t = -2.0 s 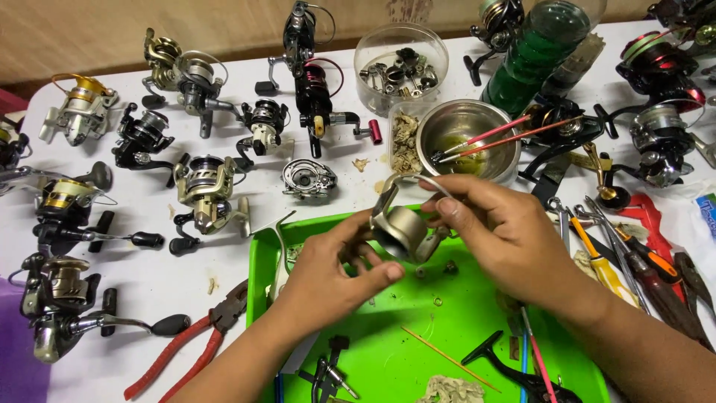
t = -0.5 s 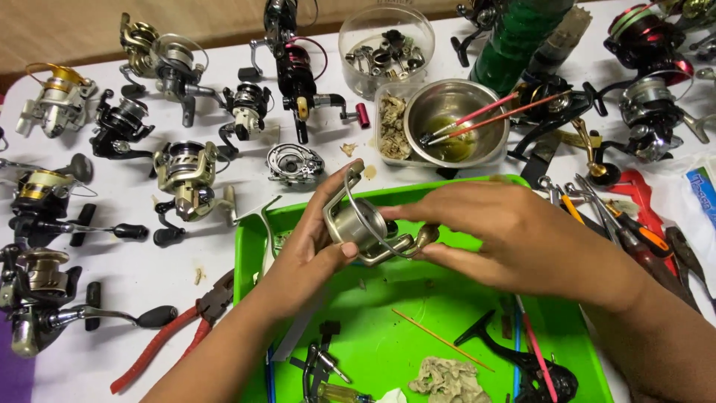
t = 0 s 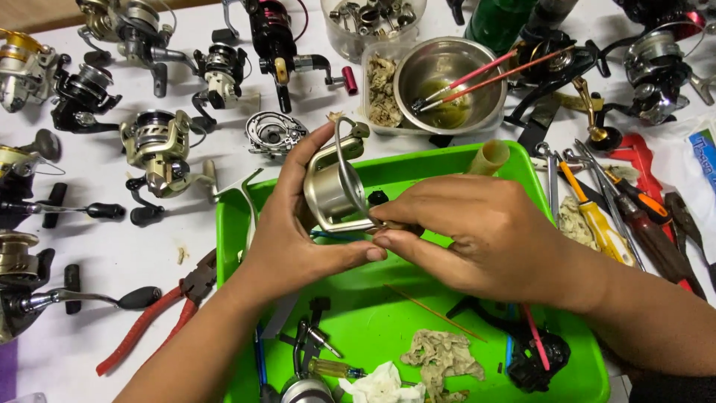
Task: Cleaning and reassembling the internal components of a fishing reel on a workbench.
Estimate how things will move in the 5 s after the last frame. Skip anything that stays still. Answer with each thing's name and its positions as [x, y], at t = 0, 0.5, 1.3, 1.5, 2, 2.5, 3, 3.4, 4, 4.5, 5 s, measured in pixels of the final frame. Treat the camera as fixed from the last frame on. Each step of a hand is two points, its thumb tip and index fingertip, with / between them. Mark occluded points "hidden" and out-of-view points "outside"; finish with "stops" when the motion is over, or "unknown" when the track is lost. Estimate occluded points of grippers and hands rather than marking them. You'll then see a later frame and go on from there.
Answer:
silver reel rotor with bail wire: [335, 190] [296, 172] [283, 167] [279, 165] [273, 162] [281, 170] [290, 177] [293, 177] [294, 180] [291, 176] [241, 133]
thin wooden stick: hidden hidden hidden hidden hidden hidden hidden [416, 400] outside outside [538, 5]
crumpled white tissue: [380, 387] [380, 387] [380, 387] [380, 387] [380, 387] [380, 387] [380, 387] [376, 359] [381, 325] stops
crumpled stained beige rag: [442, 360] [442, 360] [442, 360] [442, 360] [442, 360] [442, 360] [428, 389] [425, 369] [431, 315] stops
left hand: [377, 247]/[330, 128] [263, 183]/[314, 142] [225, 161]/[311, 131] [219, 157]/[297, 122] [218, 161]/[289, 116] [230, 172]/[277, 112] [241, 171]/[294, 110] [248, 167]/[307, 146] [246, 170]/[299, 114] [244, 167]/[298, 116] [166, 123]/[259, 81]
right hand: [385, 240]/[377, 216] [489, 149]/[468, 120] [543, 83]/[536, 67] [571, 50]/[561, 34] [640, 84]/[640, 68] [487, 294]/[476, 284] outside/[431, 362] [429, 338]/[425, 339] outside [403, 401]/[398, 394] [523, 17]/[524, 10]

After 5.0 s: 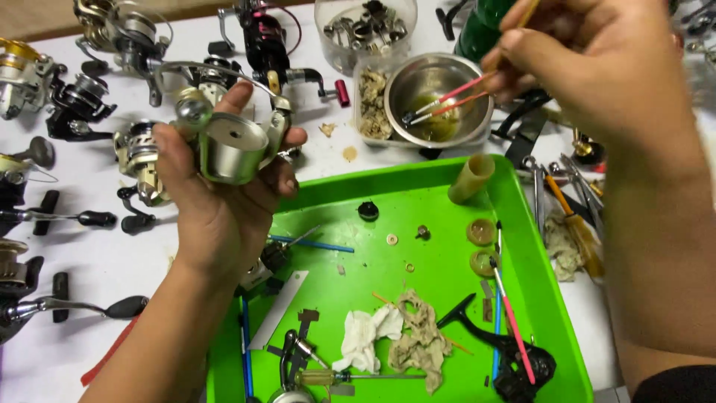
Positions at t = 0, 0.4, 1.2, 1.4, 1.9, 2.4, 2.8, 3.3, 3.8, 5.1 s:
silver reel rotor with bail wire: [232, 146] [312, 106] [314, 136] [311, 137] [310, 139] [320, 145] [323, 148] [327, 150] stops
thin wooden stick: [518, 28] [419, 63] [431, 62] [434, 56] outside [473, 24] [478, 43] [484, 65] [455, 96] [410, 142]
left hand: [157, 137]/[251, 95] [259, 63]/[341, 73] [272, 94]/[346, 106] [270, 96]/[342, 107] [266, 97]/[338, 104] [285, 107]/[341, 114] [293, 112]/[338, 119] [298, 109]/[358, 126] [297, 111]/[366, 132] [294, 103]/[373, 131]
right hand: [504, 38]/[505, 32] [415, 64]/[414, 63] [431, 60]/[430, 59] [433, 54]/[432, 54] outside [462, 70]/[447, 74] [457, 86]/[447, 87] [457, 89]/[447, 69] [438, 114]/[427, 110] [388, 149]/[374, 147]

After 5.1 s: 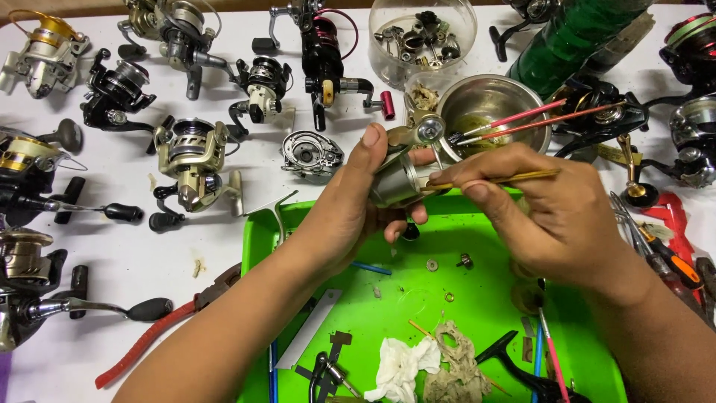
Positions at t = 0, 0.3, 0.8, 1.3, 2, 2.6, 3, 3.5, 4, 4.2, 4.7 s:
silver reel rotor with bail wire: [397, 179] [396, 176] [408, 181] [413, 185] [414, 186] [415, 187] [411, 188] [402, 182] [403, 188] [405, 193] [397, 185]
thin wooden stick: [490, 180] [498, 183] [509, 176] [515, 174] [514, 173] [499, 175] [508, 167] [502, 160] [491, 169] [485, 174] [495, 177]
left hand: [373, 128]/[436, 158] [370, 127]/[432, 153] [391, 139]/[433, 176] [398, 150]/[442, 180] [404, 153]/[440, 185] [404, 152]/[435, 194] [401, 144]/[445, 179] [386, 132]/[427, 157] [391, 137]/[426, 162] [397, 141]/[426, 173] [384, 129]/[426, 159]
right hand: [470, 188]/[450, 181] [470, 191]/[449, 184] [488, 182]/[465, 185] [499, 172]/[459, 178] [497, 174]/[456, 175] [484, 179]/[458, 177] [493, 164]/[454, 172] [492, 158]/[455, 156] [474, 170]/[454, 175] [468, 178]/[445, 183] [480, 178]/[459, 181]

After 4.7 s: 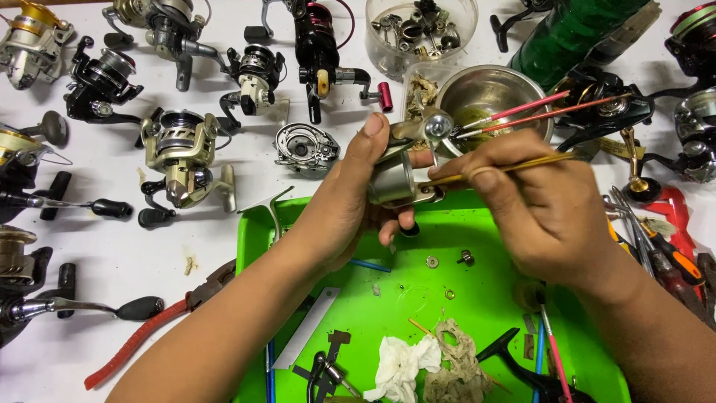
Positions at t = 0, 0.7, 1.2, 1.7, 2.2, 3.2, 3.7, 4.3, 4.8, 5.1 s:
silver reel rotor with bail wire: [394, 179] [395, 184] [395, 182] [397, 181] [412, 165] [424, 208] [431, 219] [433, 231] [439, 231] [439, 233]
thin wooden stick: [497, 170] [494, 171] [491, 178] [491, 177] [555, 136] [510, 202] [520, 226] [523, 225] [520, 238] [515, 228]
left hand: [380, 119]/[424, 152] [380, 122]/[420, 155] [377, 119]/[435, 158] [381, 122]/[434, 156] [389, 162]/[436, 148] [456, 287]/[452, 137] [476, 300]/[454, 144] [457, 311]/[460, 164] [471, 301]/[465, 158] [475, 299]/[458, 162]
right hand: [480, 172]/[459, 174] [473, 171]/[438, 163] [473, 183]/[455, 181] [475, 180]/[441, 177] [534, 140]/[554, 119] [484, 217]/[503, 199] [488, 232]/[514, 223] [502, 245]/[542, 239] [502, 259]/[512, 246] [495, 243]/[519, 241]

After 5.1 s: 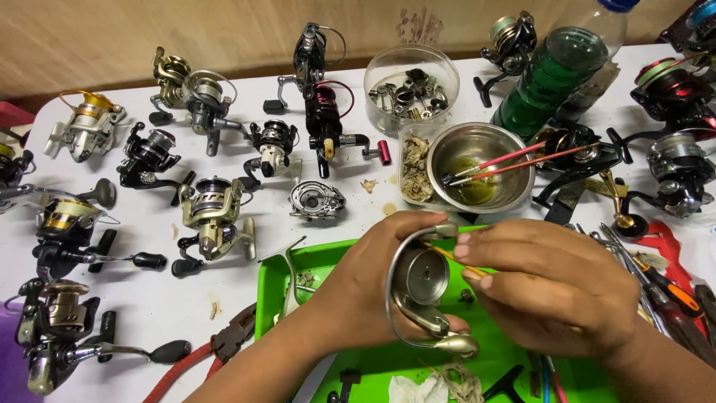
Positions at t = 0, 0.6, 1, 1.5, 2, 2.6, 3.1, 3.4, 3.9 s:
thin wooden stick: [481, 273] [477, 275] [493, 268] [486, 265] [504, 260] [493, 265] stops
left hand: [459, 334]/[436, 218] [463, 336]/[436, 218] [467, 353]/[437, 224] [464, 339]/[430, 211] [463, 337]/[426, 212] [463, 338]/[421, 212] [460, 341]/[424, 214] [458, 336]/[427, 215] [459, 335]/[427, 216]
right hand: [468, 286]/[484, 284] [464, 300]/[475, 286] [487, 289]/[500, 281] [472, 283]/[485, 274] [491, 267]/[501, 264] [479, 279]/[484, 268] [484, 282]/[487, 272] [480, 291]/[481, 272] [483, 290]/[484, 270]

